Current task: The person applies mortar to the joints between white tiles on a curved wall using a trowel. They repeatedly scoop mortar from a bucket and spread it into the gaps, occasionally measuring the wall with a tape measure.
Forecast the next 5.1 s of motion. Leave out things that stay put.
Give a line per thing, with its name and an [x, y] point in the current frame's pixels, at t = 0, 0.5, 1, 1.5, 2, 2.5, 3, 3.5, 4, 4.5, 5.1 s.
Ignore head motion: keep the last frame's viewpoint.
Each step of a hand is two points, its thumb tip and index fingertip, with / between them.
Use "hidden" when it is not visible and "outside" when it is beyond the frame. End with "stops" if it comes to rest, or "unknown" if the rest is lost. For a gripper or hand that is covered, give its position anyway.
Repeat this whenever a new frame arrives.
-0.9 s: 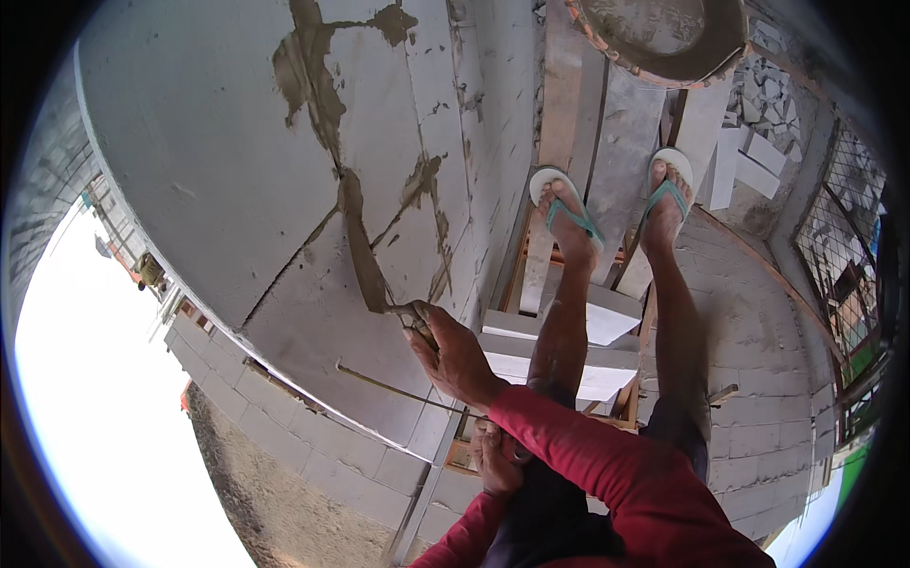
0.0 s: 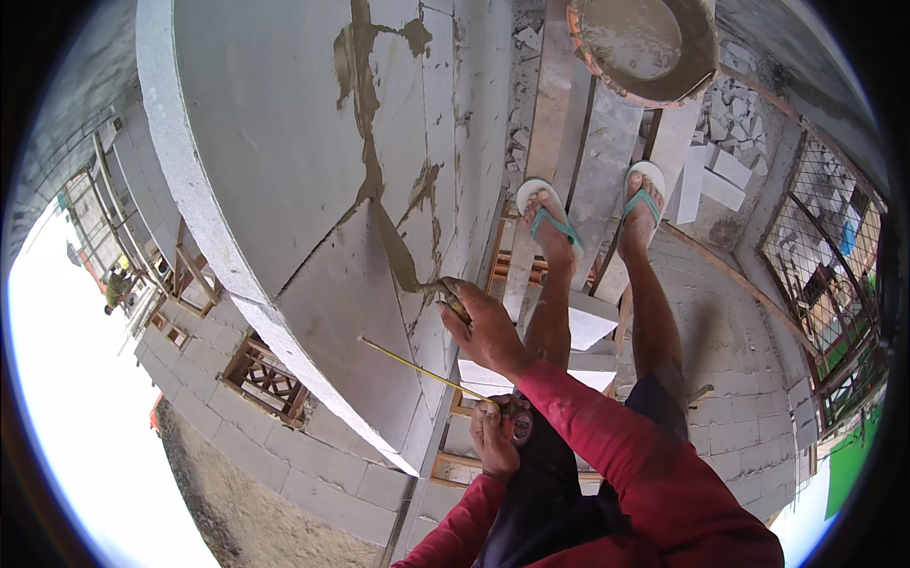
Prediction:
mortar trowel: [407, 277] [390, 286] [393, 281] [436, 242] [637, 77] [595, 165] [411, 308] [404, 303] [423, 300] [406, 285] [427, 302]
tape measure with yellow blade: [509, 416] [501, 421] [507, 424] [520, 424] [531, 422] [532, 436] [505, 433] [502, 431] [503, 429] stops
left hand: [491, 408]/[503, 405] [490, 411]/[503, 409] [495, 412]/[506, 410] [500, 413]/[513, 408] [512, 414]/[527, 406] [515, 425]/[528, 419] [493, 424]/[505, 421] [489, 421]/[499, 418] [488, 418]/[497, 416] [490, 416]/[499, 416] [490, 411]/[500, 411]
right hand: [440, 305]/[445, 279] [424, 322]/[428, 292] [415, 316]/[422, 293] [480, 268]/[496, 235] [666, 68]/[676, 56] [626, 191]/[627, 174] [428, 331]/[437, 321] [431, 329]/[442, 321] [429, 321]/[441, 317] [425, 322]/[437, 315] [435, 309]/[448, 294]

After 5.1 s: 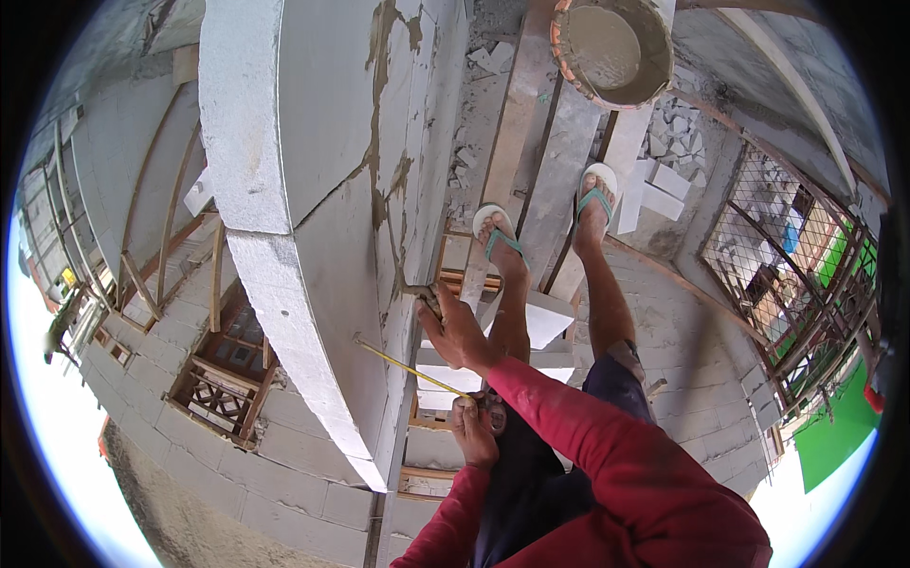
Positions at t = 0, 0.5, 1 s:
mortar trowel: [404, 287] [431, 248] [405, 128]
left hand: [468, 402]/[478, 401] [472, 393]/[484, 392] [485, 396]/[497, 396]
right hand: [413, 292]/[424, 278] [435, 260]/[440, 265] [419, 157]/[424, 160]

